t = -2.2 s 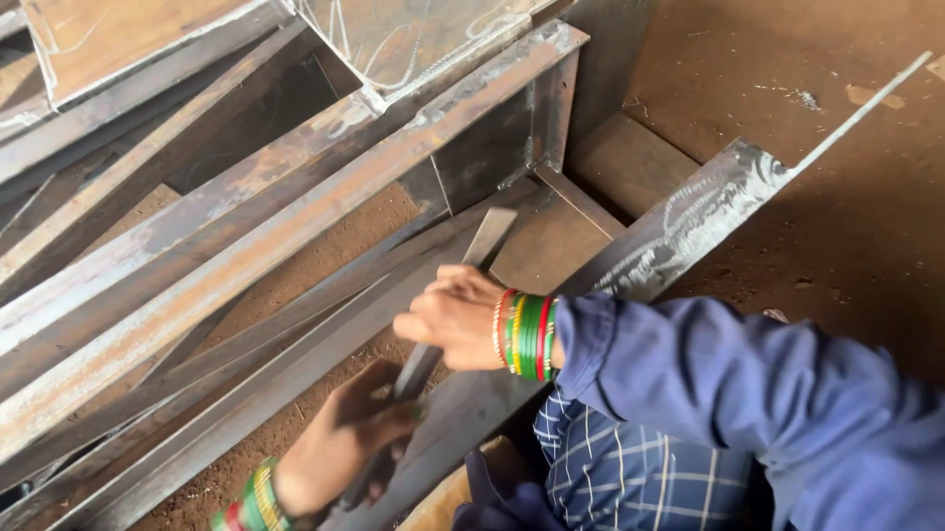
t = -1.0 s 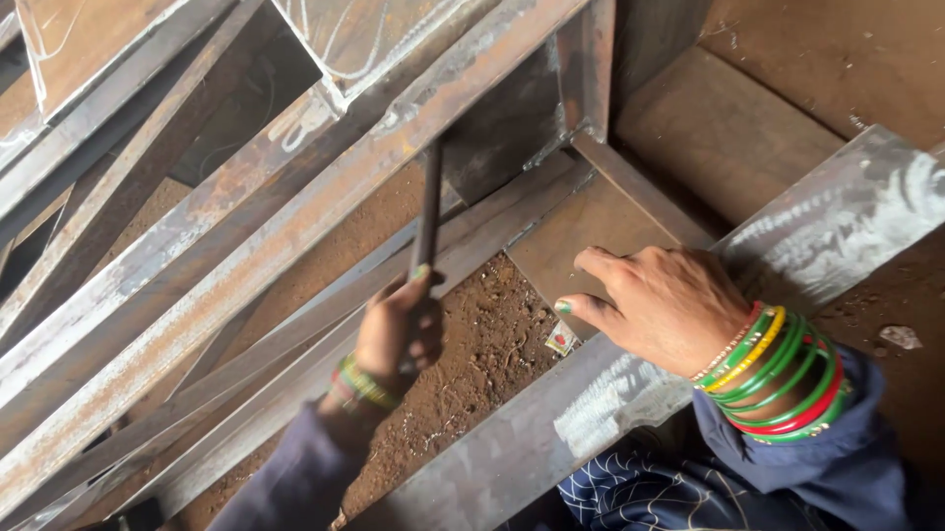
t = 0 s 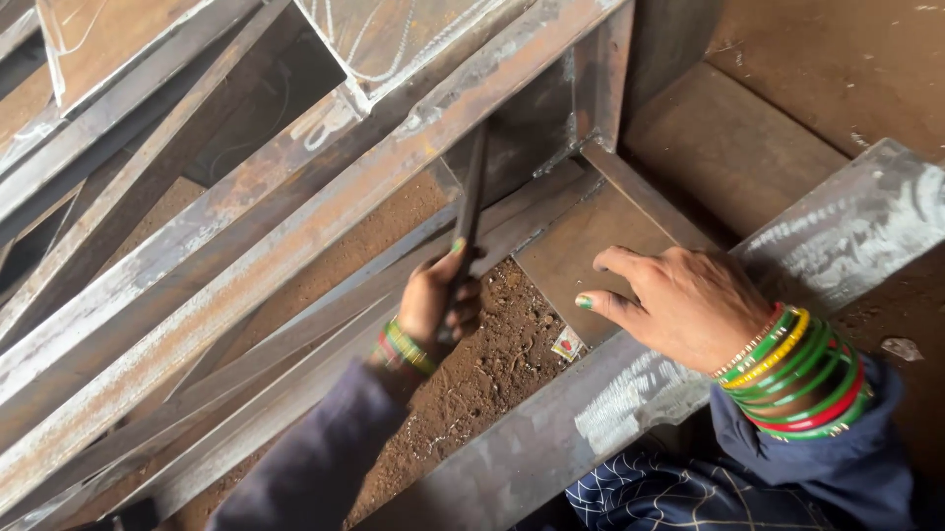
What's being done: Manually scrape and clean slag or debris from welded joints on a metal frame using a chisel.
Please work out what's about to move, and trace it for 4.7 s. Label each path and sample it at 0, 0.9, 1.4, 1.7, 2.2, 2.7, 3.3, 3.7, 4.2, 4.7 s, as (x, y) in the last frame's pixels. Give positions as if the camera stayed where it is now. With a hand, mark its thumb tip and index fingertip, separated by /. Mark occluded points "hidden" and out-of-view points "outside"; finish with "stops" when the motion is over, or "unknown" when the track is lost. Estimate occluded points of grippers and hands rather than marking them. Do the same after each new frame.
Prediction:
steel chisel: (467, 229) (491, 209) (451, 258) (502, 229) (478, 240) (482, 238) (516, 206) (527, 183) (452, 279) (475, 249)
left hand: (458, 246)/(481, 259) (484, 226)/(501, 238) (447, 276)/(461, 285) (499, 242)/(504, 259) (475, 252)/(487, 262) (484, 251)/(493, 264) (517, 221)/(520, 234) (523, 193)/(529, 206) (451, 307)/(449, 290) (463, 270)/(468, 257)
right hand: (590, 301)/(601, 260) (593, 300)/(603, 261) (593, 297)/(605, 258) (589, 298)/(599, 260) (592, 297)/(605, 261) (589, 301)/(602, 262) (582, 310)/(589, 267) (574, 321)/(588, 274) (588, 318)/(595, 278) (594, 330)/(617, 287)

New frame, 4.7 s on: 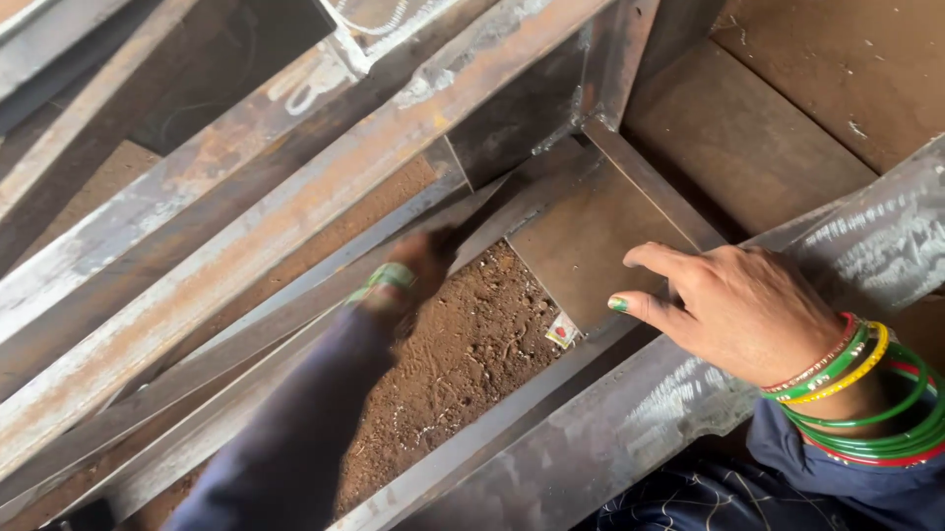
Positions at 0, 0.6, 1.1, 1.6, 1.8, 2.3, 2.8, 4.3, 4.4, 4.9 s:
steel chisel: (468, 226) (477, 219) (503, 192) (467, 209) (515, 182) (452, 233) (495, 192) (503, 193) (517, 181) (511, 285)
left hand: (456, 249)/(460, 234) (462, 239)/(467, 227) (486, 218)/(480, 218) (453, 230)/(447, 234) (500, 205)/(488, 212) (438, 253)/(435, 255) (481, 214)/(478, 209) (488, 214)/(477, 217) (502, 200)/(494, 203) (496, 301)/(498, 296)
right hand: (613, 305)/(633, 259) (612, 289)/(626, 244) (600, 290)/(608, 250) (598, 294)/(607, 255) (606, 296)/(613, 253) (601, 302)/(614, 254) (614, 285)/(623, 236) (609, 288)/(618, 243) (611, 288)/(618, 240) (615, 280)/(626, 230)

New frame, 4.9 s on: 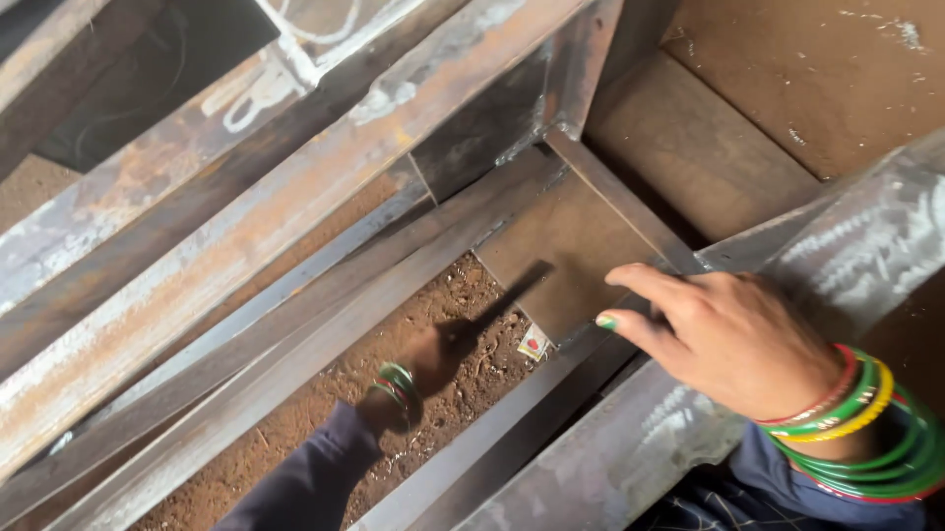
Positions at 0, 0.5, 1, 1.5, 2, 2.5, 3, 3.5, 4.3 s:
steel chisel: (487, 316) (519, 388) (520, 404) (512, 342) (469, 260) (445, 275) (460, 259) (403, 327) (418, 301)
left hand: (472, 332)/(473, 327) (497, 419)/(504, 388) (527, 415)/(531, 380) (507, 371)/(513, 345) (462, 285)/(461, 262) (433, 296)/(435, 288) (443, 289)/(443, 276) (387, 356)/(390, 334) (408, 331)/(407, 311)
right hand: (604, 322)/(613, 269) (616, 323)/(625, 270) (579, 338)/(580, 286) (597, 348)/(599, 293) (616, 341)/(627, 286) (624, 348)/(636, 292) (623, 345)/(642, 297) (643, 350)/(655, 298) (619, 352)/(639, 303)

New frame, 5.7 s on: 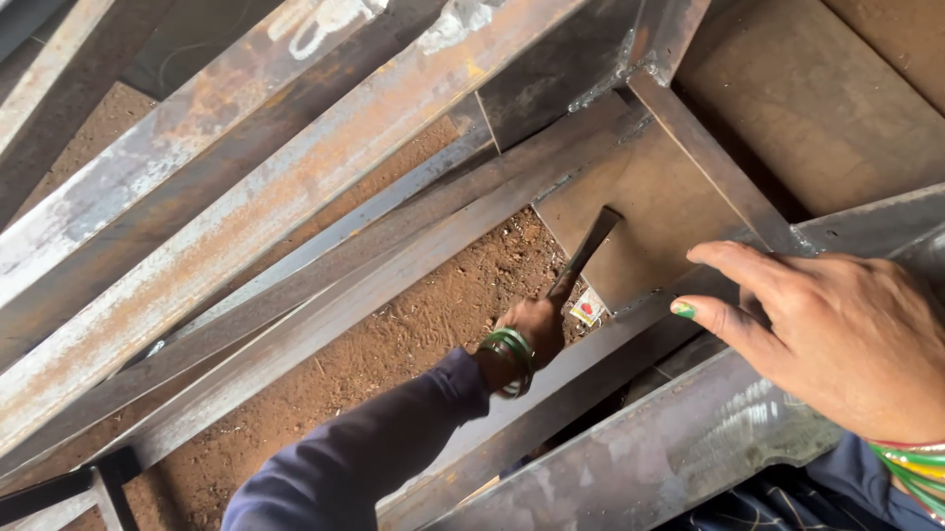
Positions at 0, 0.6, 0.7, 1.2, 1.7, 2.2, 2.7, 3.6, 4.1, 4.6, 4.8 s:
steel chisel: (569, 277) (582, 232) (564, 255) (611, 178) (545, 296) (556, 293) (585, 280) (583, 308) (413, 402) outside outside
left hand: (556, 313)/(549, 318) (575, 267)/(564, 272) (552, 292)/(546, 291) (598, 211)/(591, 202) (523, 330)/(524, 307) (536, 329)/(541, 305) (561, 318)/(554, 324) (553, 345)/(545, 347) (407, 440)/(417, 395) outside outside
right hand: (681, 305)/(701, 245) (686, 314)/(704, 251) (684, 312)/(702, 252) (691, 318)/(705, 258) (682, 306)/(700, 250) (757, 276)/(732, 269) (728, 284)/(751, 266) (702, 309)/(712, 270) (706, 302)/(722, 276) (677, 267)/(685, 246) (669, 253)/(681, 237)

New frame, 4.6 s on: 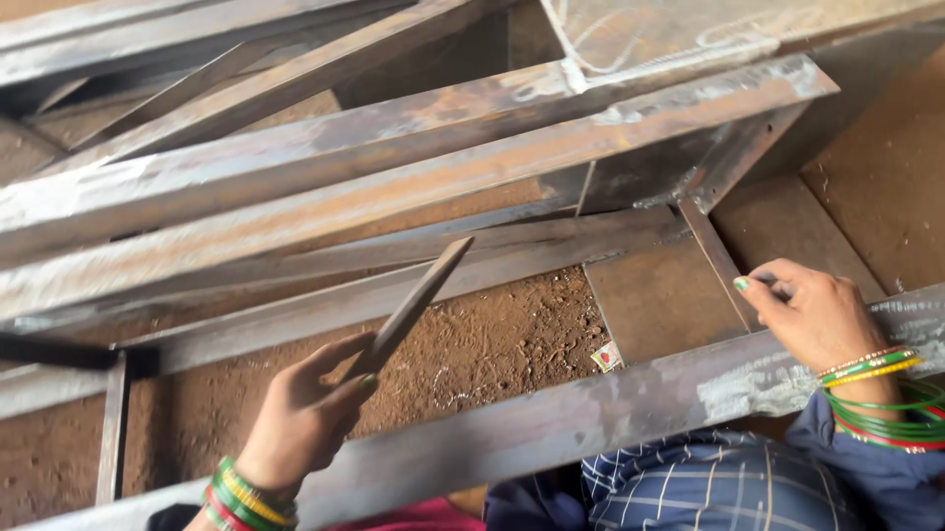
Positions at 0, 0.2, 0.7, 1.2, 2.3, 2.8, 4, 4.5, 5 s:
steel chisel: (399, 324) (381, 365) (357, 377) (445, 356) (516, 254) (473, 269) hidden (508, 252) (496, 272)
left hand: (376, 377)/(374, 340) (368, 412)/(372, 364) (366, 431)/(355, 372) (439, 490)/(391, 382) (441, 480)/(455, 430) (435, 484)/(444, 448) (459, 456)/(469, 412) (446, 451)/(451, 416) (440, 473)/(459, 439)
right hand: (745, 287)/(752, 282) (737, 287)/(748, 285) (452, 390)/(456, 367) (468, 338)/(459, 343) (511, 254)/(495, 252) (467, 259)/(460, 251) unknown

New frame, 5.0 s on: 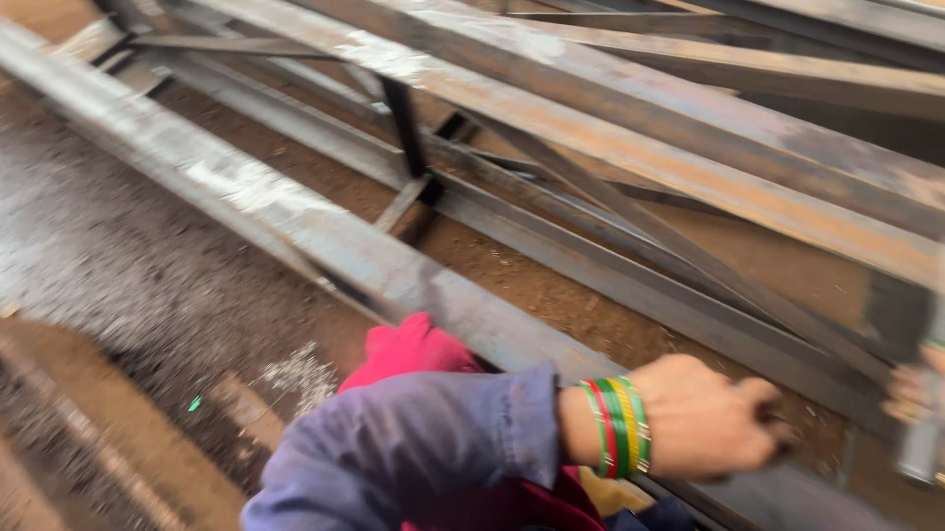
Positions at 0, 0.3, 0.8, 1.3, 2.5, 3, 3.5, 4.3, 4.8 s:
steel chisel: (833, 334) (843, 342) (870, 336) (815, 323) (750, 304) (678, 258) (599, 159) (610, 136) (601, 142)
left hand: (733, 448)/(774, 439) (717, 435)/(758, 413) (717, 449)/(754, 422) (811, 431)/(800, 397) (756, 322)/(754, 352) (690, 267)/(675, 290) (592, 192)/(598, 149) (588, 164)/(593, 126) (584, 174)/(596, 135)

